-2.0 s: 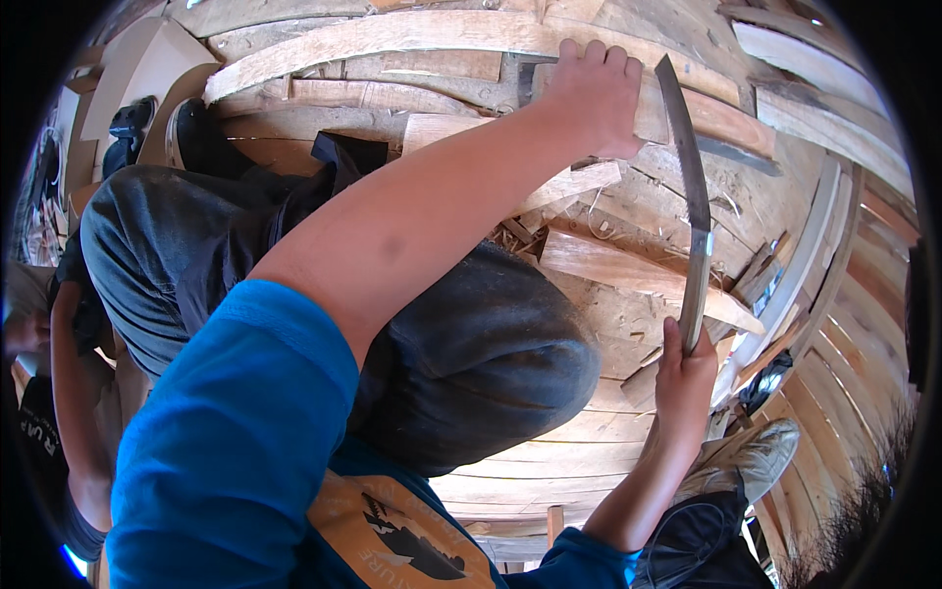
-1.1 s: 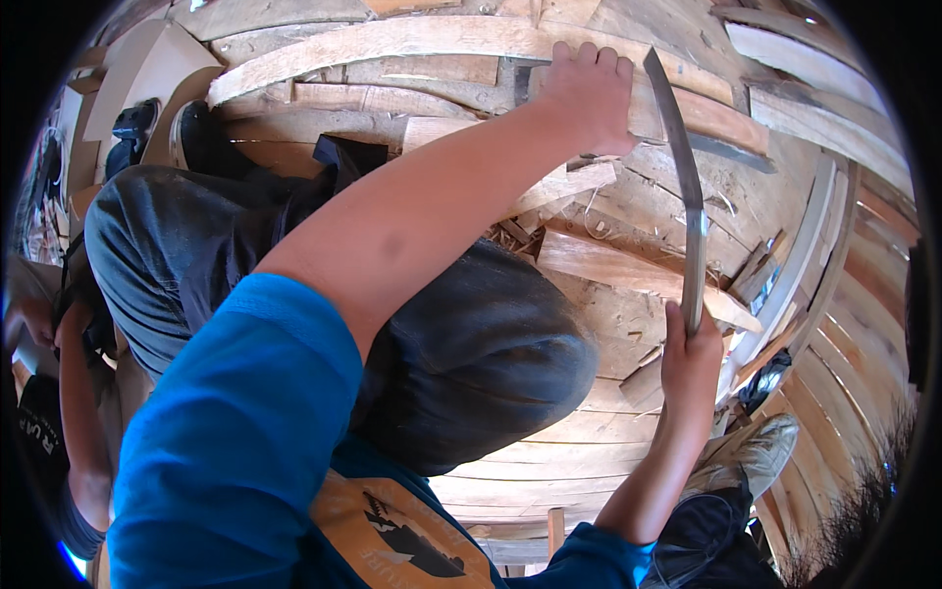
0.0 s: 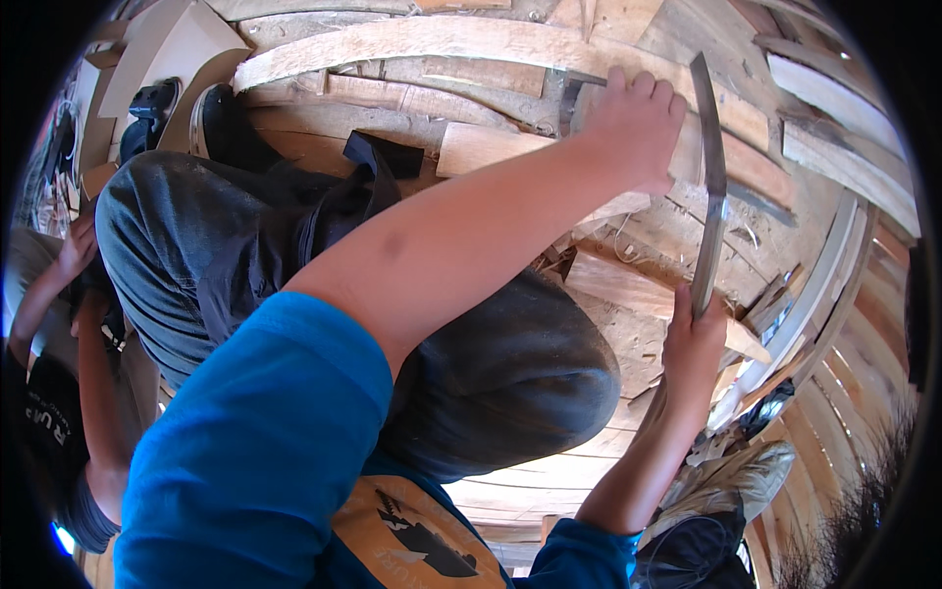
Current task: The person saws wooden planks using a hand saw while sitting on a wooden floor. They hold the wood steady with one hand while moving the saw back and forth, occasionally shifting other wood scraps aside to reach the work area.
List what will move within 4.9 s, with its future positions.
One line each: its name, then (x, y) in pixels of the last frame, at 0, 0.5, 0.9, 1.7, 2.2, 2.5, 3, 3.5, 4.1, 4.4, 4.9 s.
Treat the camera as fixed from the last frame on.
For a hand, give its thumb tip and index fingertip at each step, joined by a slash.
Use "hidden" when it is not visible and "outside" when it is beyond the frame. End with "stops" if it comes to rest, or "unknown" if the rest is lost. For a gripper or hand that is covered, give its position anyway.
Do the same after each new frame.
long-handled hand saw: (715, 215) (711, 188) (715, 220) (717, 231) (721, 195) (722, 261) (723, 183) (714, 184) (706, 299) (663, 472) (596, 383)
small flat wooden piece: (659, 138) (659, 127) (660, 130) (660, 127) (665, 127) (659, 120) (665, 128) (664, 126) (670, 130) (677, 121) (441, 182)
left hand: (653, 168)/(659, 102) (661, 161)/(659, 95) (663, 162)/(658, 94) (662, 160)/(660, 91) (667, 161)/(663, 94) (667, 159)/(656, 86) (669, 162)/(661, 91) (657, 156)/(662, 95) (663, 162)/(665, 98) (669, 150)/(653, 77) unknown
right hand: (683, 283)/(685, 291) (680, 260)/(683, 264) (680, 300)/(679, 311) (683, 303)/(682, 317) (690, 270)/(689, 282) (684, 326)/(682, 343) (699, 250)/(702, 264) (686, 257)/(690, 266) (656, 364)/(653, 374) (600, 506)/(590, 514) (510, 416)/(500, 434)

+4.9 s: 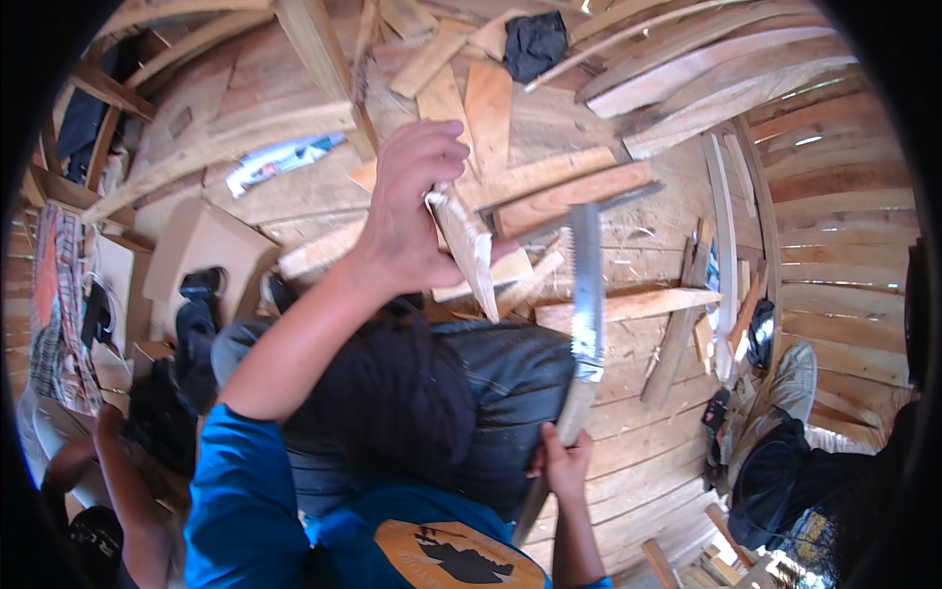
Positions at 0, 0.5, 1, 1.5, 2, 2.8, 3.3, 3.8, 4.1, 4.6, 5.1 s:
long-handled hand saw: (586, 371) (589, 355) (596, 354) (599, 355) (602, 353) (596, 354) (598, 354) (599, 354) (595, 356) (588, 365) (591, 381)
small flat wooden piece: (465, 247) (381, 273) (301, 354) (255, 397) (341, 173) (389, 166) (414, 211) (428, 219) (423, 268) (474, 190) (523, 214)
left hand: (508, 243)/(462, 168) (417, 335)/(451, 238) (304, 381)/(339, 364) (271, 412)/(276, 423) (340, 214)/(365, 160) (339, 166)/(381, 132) (378, 172)/(410, 167) (401, 173)/(432, 177) (433, 226)/(445, 237) (493, 186)/(481, 173) (541, 240)/(521, 198)
right hand: (545, 423)/(546, 441) (548, 409)/(553, 427) (554, 410)/(559, 425) (561, 411)/(561, 427) (560, 408)/(565, 427) (553, 410)/(557, 429) (556, 408)/(560, 428) (557, 407)/(560, 429) (554, 410)/(556, 431) (549, 416)/(551, 438) (553, 431)/(555, 449)

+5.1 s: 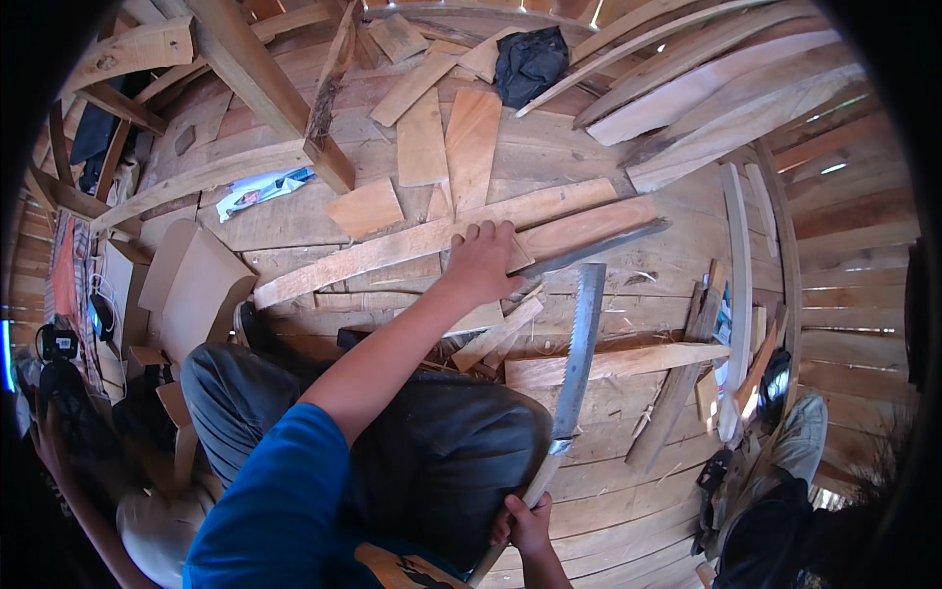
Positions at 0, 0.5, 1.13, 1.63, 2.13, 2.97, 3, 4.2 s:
long-handled hand saw: (559, 446) (563, 448) (565, 448) (602, 411) (582, 297) stops
small flat wooden piece: (503, 253) (492, 244) (493, 245) (513, 264) (526, 260) (524, 261) (524, 261) (531, 266)
left hand: (521, 284)/(504, 235) (510, 280)/(480, 227) (499, 274)/(478, 242) (511, 299)/(501, 229) (518, 295)/(505, 244) (515, 287)/(506, 242) (515, 286)/(506, 241) (521, 292)/(514, 240)
right hand: (507, 495)/(509, 513) (511, 498)/(513, 511) (511, 498)/(514, 510) (566, 459)/(546, 478) (583, 350)/(586, 355) (584, 352)/(590, 351) (585, 350)/(592, 349) (585, 355)/(592, 357)

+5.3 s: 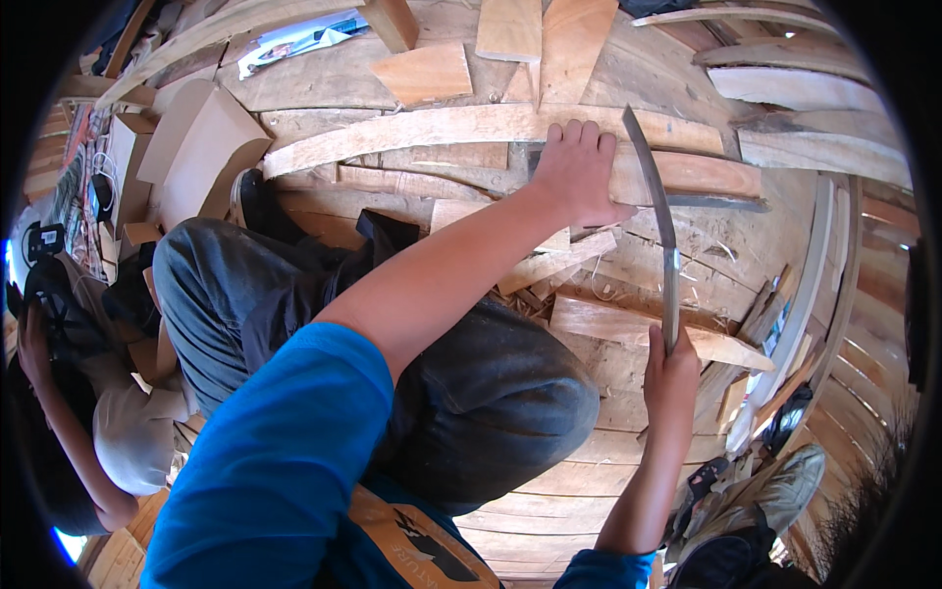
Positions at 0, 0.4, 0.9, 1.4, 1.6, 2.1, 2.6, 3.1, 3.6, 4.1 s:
long-handled hand saw: (671, 261) (683, 284) (688, 287) (676, 261) (670, 211) (671, 215) (677, 247) (681, 274) (683, 214) (691, 269)
small flat wooden piece: (618, 180) (623, 177) (625, 179) (627, 195) (630, 190) (629, 185) (629, 181) (634, 182) stops
left hand: (625, 211)/(603, 145) (630, 210)/(602, 143) (624, 211)/(606, 144) (612, 220)/(616, 157) (617, 217)/(620, 153) (620, 212)/(622, 150) (620, 206)/(617, 145) (617, 205)/(614, 145) (622, 212)/(624, 150) (622, 204)/(617, 145)
right hand: (657, 328)/(661, 333) (668, 347)/(669, 355) (677, 349)/(680, 358) (664, 327)/(665, 335) (656, 280)/(660, 288) (653, 283)/(661, 283) (660, 314)/(662, 323) (660, 335)/(661, 342) (664, 285)/(672, 282) (667, 335)/(671, 332)

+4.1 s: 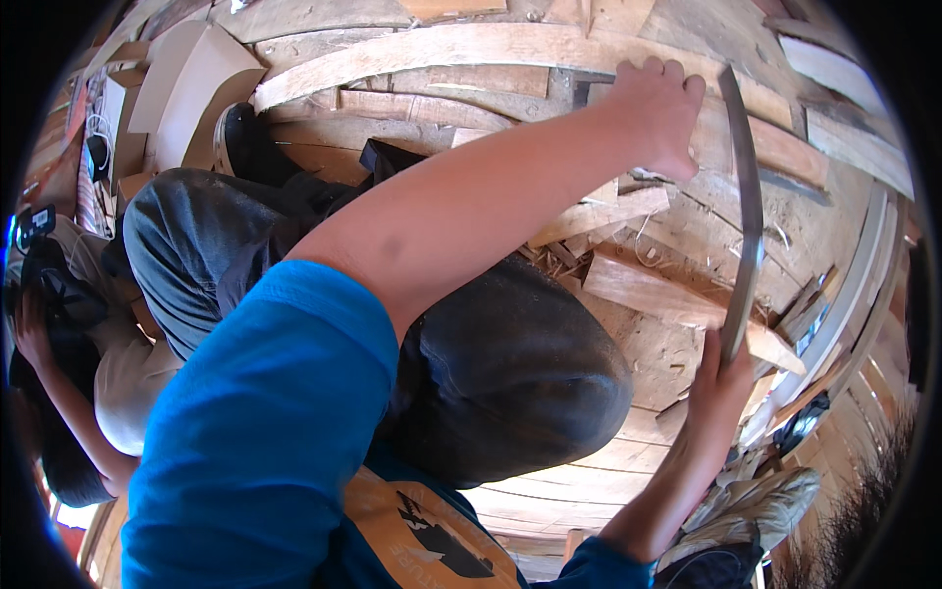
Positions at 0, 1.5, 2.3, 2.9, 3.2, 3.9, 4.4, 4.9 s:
long-handled hand saw: (752, 250) (752, 270) (745, 239) (746, 371) (654, 390) (674, 326) stops
small flat wooden piece: (702, 134) (707, 145) (704, 163) (574, 79) hidden hidden hidden hidden
left hand: (682, 158)/(681, 89) (685, 160)/(685, 89) (667, 180)/(700, 116) (552, 168)/(525, 77) (297, 54)/outside unknown
right hand: (716, 321)/(720, 317) (715, 339)/(716, 337) (709, 319)/(712, 323) (634, 432)/(639, 424) (559, 421)/(555, 434) (575, 377)/(567, 406) (577, 375)/(569, 402) (574, 375)/(573, 397)

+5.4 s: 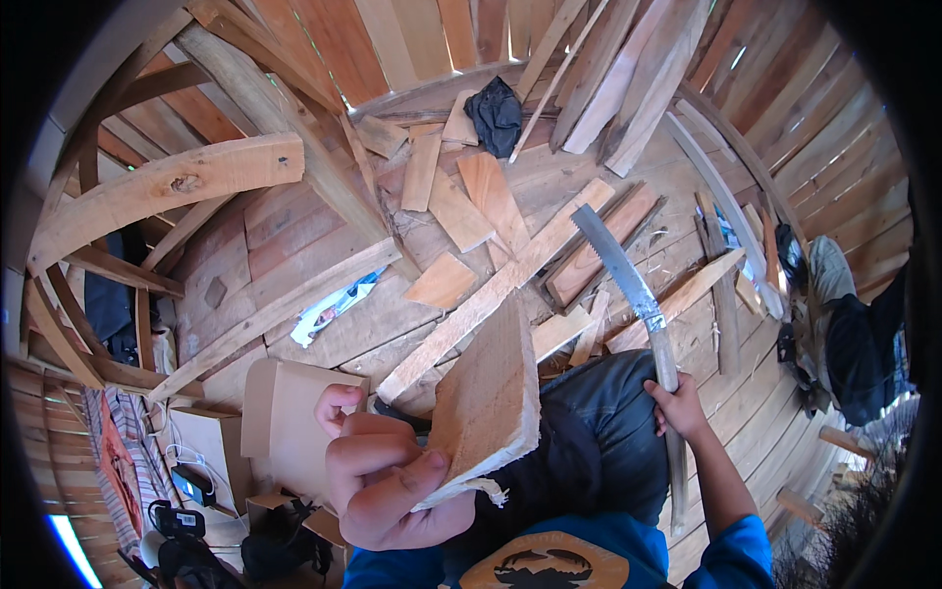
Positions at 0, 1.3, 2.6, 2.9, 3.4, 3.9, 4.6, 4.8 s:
long-handled hand saw: (653, 322) (652, 321) (686, 307) (634, 313) (626, 289) stops
small flat wooden piece: (484, 405) (486, 294) (565, 278) (566, 276) (574, 274) stops
left hand: (478, 443)/(433, 463) (472, 305)/(449, 298) (574, 272)/(544, 252) (588, 301)/(546, 262) (588, 297)/(555, 263) stops
right hand: (646, 383)/(656, 397) (646, 383)/(655, 397) (696, 351)/(678, 361) (662, 351)/(672, 346) (653, 327)/(656, 315) (648, 322)/(651, 311) stops

